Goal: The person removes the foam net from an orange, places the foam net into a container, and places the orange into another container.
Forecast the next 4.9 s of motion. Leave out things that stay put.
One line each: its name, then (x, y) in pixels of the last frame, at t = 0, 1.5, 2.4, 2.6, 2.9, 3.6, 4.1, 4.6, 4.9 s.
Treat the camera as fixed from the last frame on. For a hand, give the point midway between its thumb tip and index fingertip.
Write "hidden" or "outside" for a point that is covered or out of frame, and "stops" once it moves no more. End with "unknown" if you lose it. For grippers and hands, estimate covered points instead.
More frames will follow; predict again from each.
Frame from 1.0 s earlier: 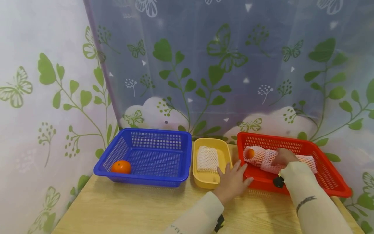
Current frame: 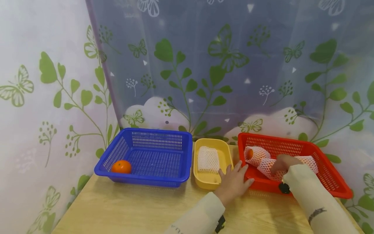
orange: (272, 168) (253, 164) (218, 184) (215, 189) (211, 195) (209, 203) stops
white foam net: (269, 168) (248, 164) (218, 187) (214, 192) (210, 199) (208, 205) stops
left hand: (248, 170) (235, 156) (213, 175) (211, 181) (209, 190) (206, 196) (207, 196) (206, 194) (205, 191)
right hand: (270, 166) (245, 158) (223, 178) (218, 184) (214, 191) (212, 198) (208, 193) stops

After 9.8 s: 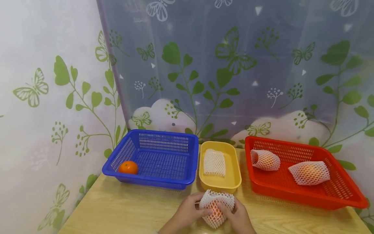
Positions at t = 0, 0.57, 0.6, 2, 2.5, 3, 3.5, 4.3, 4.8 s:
white foam net: (216, 207) (214, 205) (214, 205) (216, 204) (214, 204) (215, 202) (217, 201) stops
left hand: (211, 199) (207, 196) (207, 196) (209, 199) (206, 197) (206, 194) (210, 199) (208, 197) (204, 194)

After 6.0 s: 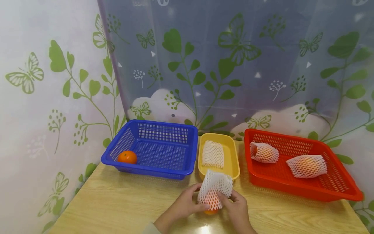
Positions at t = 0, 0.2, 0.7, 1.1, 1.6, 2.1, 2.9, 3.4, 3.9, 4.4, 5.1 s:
white foam net: (215, 189) (215, 188) (213, 184) (213, 183) (215, 182) (221, 177) (231, 154) (225, 154) (218, 159) stops
left hand: (207, 191) (208, 192) (203, 186) (203, 183) (207, 188) (210, 193) stops
right hand: (217, 186) (217, 185) (214, 188) (212, 188) (213, 189) (223, 180) (230, 162) (223, 159) (224, 157) (224, 160) (221, 163)

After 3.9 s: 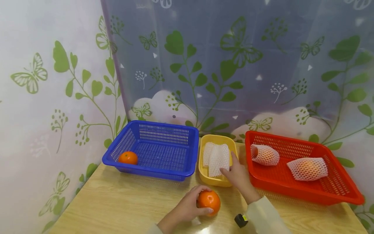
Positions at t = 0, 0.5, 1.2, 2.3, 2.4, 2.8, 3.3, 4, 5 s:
orange: (209, 203) (208, 202) (208, 203) (208, 203) (210, 203) (205, 212) (201, 223) (179, 168) (144, 146)
left hand: (211, 196) (211, 196) (211, 196) (211, 196) (212, 197) (208, 204) (203, 210) (174, 156) (146, 135)
right hand: (225, 159) (225, 162) (222, 165) (214, 163) (208, 159) (192, 155) stops

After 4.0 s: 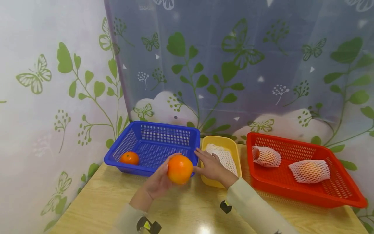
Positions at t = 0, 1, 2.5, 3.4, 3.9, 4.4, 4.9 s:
orange: (180, 169) (146, 146) (147, 150) (150, 160) stops
left hand: (175, 157) (148, 136) (154, 146) (158, 156) (158, 153) (157, 149) (159, 144)

